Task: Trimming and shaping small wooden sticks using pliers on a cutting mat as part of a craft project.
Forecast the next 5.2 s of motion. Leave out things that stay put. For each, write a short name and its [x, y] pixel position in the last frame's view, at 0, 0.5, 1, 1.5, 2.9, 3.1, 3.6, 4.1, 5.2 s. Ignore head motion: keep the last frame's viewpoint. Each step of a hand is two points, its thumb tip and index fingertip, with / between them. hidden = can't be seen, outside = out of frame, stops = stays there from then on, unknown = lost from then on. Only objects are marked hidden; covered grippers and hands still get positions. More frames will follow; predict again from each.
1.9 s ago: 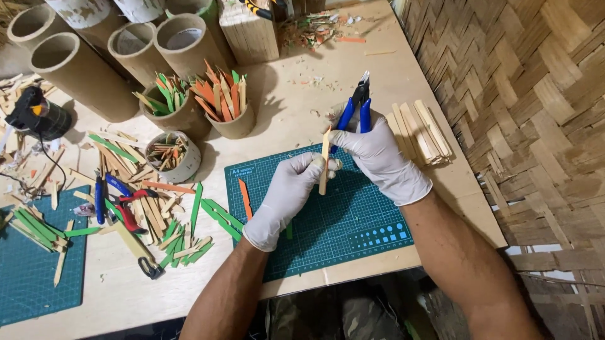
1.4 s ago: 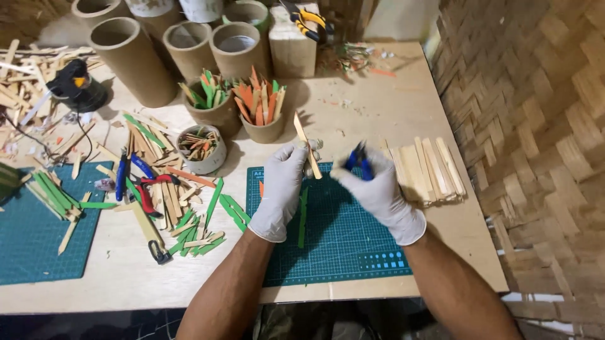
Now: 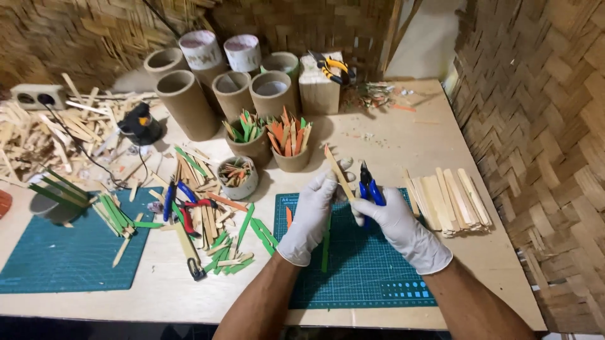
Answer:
blue-handled flush cutters: [368, 187] [362, 194] [361, 195] [373, 192] [372, 183] [377, 181] [386, 181] [378, 187] [376, 200]
notched wooden craft stick with pointed tip: [340, 175] [332, 185] [331, 186] [344, 171] [336, 178] [336, 178] [342, 172] [336, 177] [336, 175]
left hand: [338, 165]/[349, 169] [319, 163]/[331, 166] [317, 166]/[326, 163] [358, 179]/[353, 173] [354, 170]/[352, 176] [357, 172]/[354, 180] [355, 180]/[352, 177] [357, 183]/[353, 188] [356, 182]/[352, 190]
right hand: [348, 201]/[354, 207] [342, 212]/[350, 215] [342, 212]/[348, 214] [363, 191]/[366, 196] [353, 188]/[354, 190] [354, 188]/[359, 192] [363, 184]/[370, 190] [358, 190]/[362, 193] [356, 195]/[360, 199]

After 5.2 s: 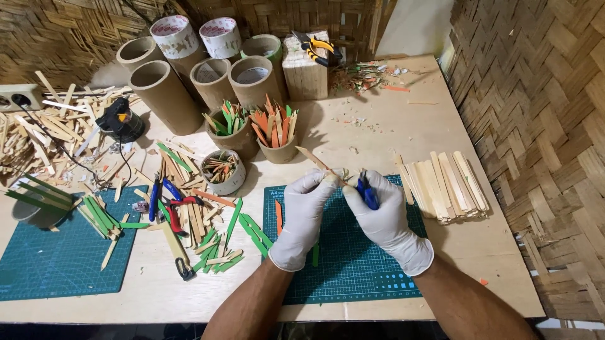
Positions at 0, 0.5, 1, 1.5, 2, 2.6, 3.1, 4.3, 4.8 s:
blue-handled flush cutters: [366, 191] [369, 175] [365, 179] [387, 161] [396, 151] [392, 151] [392, 150] [406, 148] [403, 150]
notched wooden craft stick with pointed tip: [322, 166] [327, 160] [324, 162] [340, 173] [361, 183] [359, 184] [361, 193] [366, 183] [366, 181]
left hand: [343, 173]/[339, 182] [346, 178]/[342, 170] [346, 175]/[339, 166] [352, 183]/[351, 177] [363, 203]/[366, 194] [365, 203]/[367, 195] [369, 203]/[372, 201] [369, 203]/[371, 192] [364, 195]/[367, 189]
right hand: [344, 186]/[349, 190] [347, 181]/[347, 187] [340, 183]/[342, 192] [358, 168]/[363, 164] [360, 172]/[369, 158] [359, 174]/[367, 157] [360, 173]/[368, 158] [371, 164]/[382, 154] [368, 166]/[378, 156]

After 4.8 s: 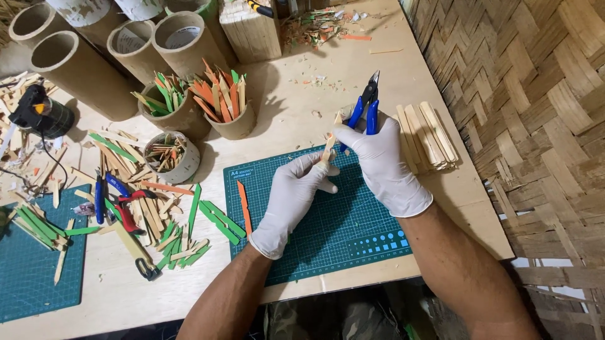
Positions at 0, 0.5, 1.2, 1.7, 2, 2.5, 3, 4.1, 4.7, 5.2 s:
blue-handled flush cutters: [367, 106] [361, 110] [360, 110] [335, 129] [314, 155] [314, 155] [315, 154] [314, 155] stops
notched wooden craft stick with pointed tip: [330, 145] [328, 147] [325, 148] [298, 136] [282, 127] [287, 126] stops
left hand: [329, 162]/[333, 154] [326, 159]/[332, 162] [326, 161]/[327, 162] [303, 147]/[304, 148] [286, 138]/[288, 142] [292, 139]/[290, 140] [292, 139]/[291, 139] [294, 142]/[286, 129] [294, 140]/[291, 132] [297, 145]/[293, 134]
right hand: [331, 129]/[340, 116] [327, 131]/[337, 119] [325, 136]/[335, 119] [305, 139]/[314, 142] [297, 160]/[304, 165] [300, 160]/[304, 163] [305, 160]/[306, 157] [302, 159]/[303, 158] [307, 159]/[306, 159] [307, 161]/[313, 168]

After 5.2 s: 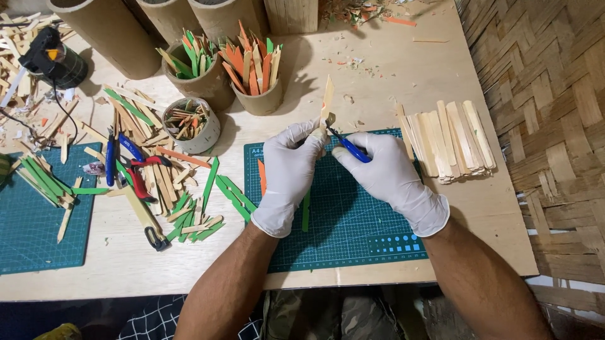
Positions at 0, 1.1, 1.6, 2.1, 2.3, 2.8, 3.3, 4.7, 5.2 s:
blue-handled flush cutters: [351, 146] [352, 146] [350, 144] [387, 114] [399, 114] [398, 112] [426, 105] [363, 134] [372, 125]
notched wooden craft stick with pointed tip: [324, 111] [323, 112] [323, 111] [327, 111] [334, 115] [361, 138] [367, 127] [311, 128] [330, 108]
left hand: [331, 130]/[326, 118] [326, 128]/[324, 119] [326, 124]/[324, 114] [329, 128]/[326, 117] [335, 135]/[333, 123] [356, 155]/[358, 142] [336, 153]/[351, 123] [323, 134]/[323, 139] [354, 133]/[350, 129]
right hand: [338, 149]/[342, 157] [336, 145]/[344, 154] [332, 154]/[335, 137] [399, 102]/[360, 102] [378, 119]/[366, 108] [368, 116]/[374, 120] [399, 97]/[397, 104] [333, 142]/[340, 137] [343, 130]/[348, 138]

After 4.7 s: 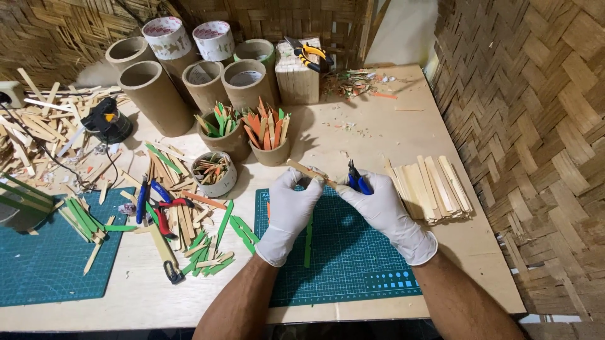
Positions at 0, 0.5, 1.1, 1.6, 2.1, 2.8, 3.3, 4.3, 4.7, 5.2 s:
blue-handled flush cutters: [356, 180] [363, 174] [354, 181] [355, 184] [350, 189] [350, 192] [349, 192] [351, 191] [355, 190] [399, 154]
notched wooden craft stick with pointed tip: [314, 175] [329, 160] [324, 155] [317, 152] [329, 154] [332, 157] [331, 158] [331, 157] [328, 155] [360, 177]
left hand: [323, 179]/[323, 184] [348, 179]/[345, 176] [331, 173]/[334, 177] [329, 170]/[330, 174] [332, 178]/[334, 180] [332, 185]/[332, 177] [332, 187]/[330, 176] [332, 184]/[331, 176] [332, 181]/[335, 180] [355, 203]/[356, 200]
right hand: [332, 187]/[337, 183] [340, 177]/[344, 184] [338, 181]/[346, 195] [344, 186]/[346, 190] [342, 187]/[344, 187] [340, 190]/[343, 192] [343, 190]/[348, 198] [342, 184]/[350, 194] [348, 193]/[352, 173] [371, 156]/[376, 164]

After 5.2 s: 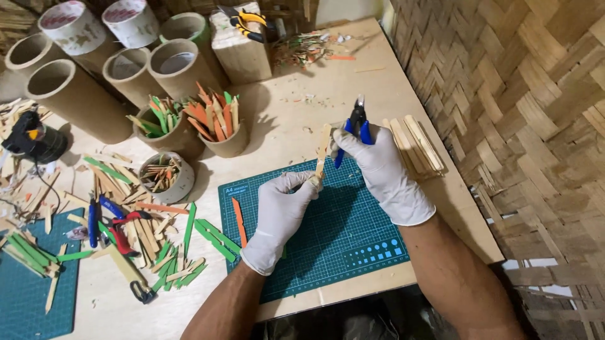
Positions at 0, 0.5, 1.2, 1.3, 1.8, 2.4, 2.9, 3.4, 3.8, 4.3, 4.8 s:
blue-handled flush cutters: [357, 124] [356, 127] [354, 130] [354, 131] [351, 133] [354, 127] [358, 126] [319, 157] [321, 155] [317, 180] [334, 147]
notched wooden craft stick with pointed tip: [321, 156] [328, 163] [325, 165] [324, 165] [321, 165] [317, 162] [301, 154] [275, 159] [273, 146] [267, 154] [286, 137]
left hand: [321, 184]/[322, 180] [327, 187]/[329, 182] [330, 186]/[330, 171] [332, 187]/[330, 172] [329, 188]/[324, 174] [315, 184]/[314, 171] [294, 168]/[292, 163] [268, 152]/[267, 154] [294, 154]/[293, 149] [292, 156]/[293, 157] [265, 154]/[242, 127]
right hand: [329, 131]/[335, 139] [330, 137]/[338, 142] [329, 139]/[334, 142] [326, 139]/[331, 143] [322, 139]/[327, 146] [329, 142]/[333, 143] [327, 139]/[334, 142] [298, 175]/[306, 178] [297, 166]/[303, 172] [293, 172]/[298, 173] [314, 157]/[321, 164]

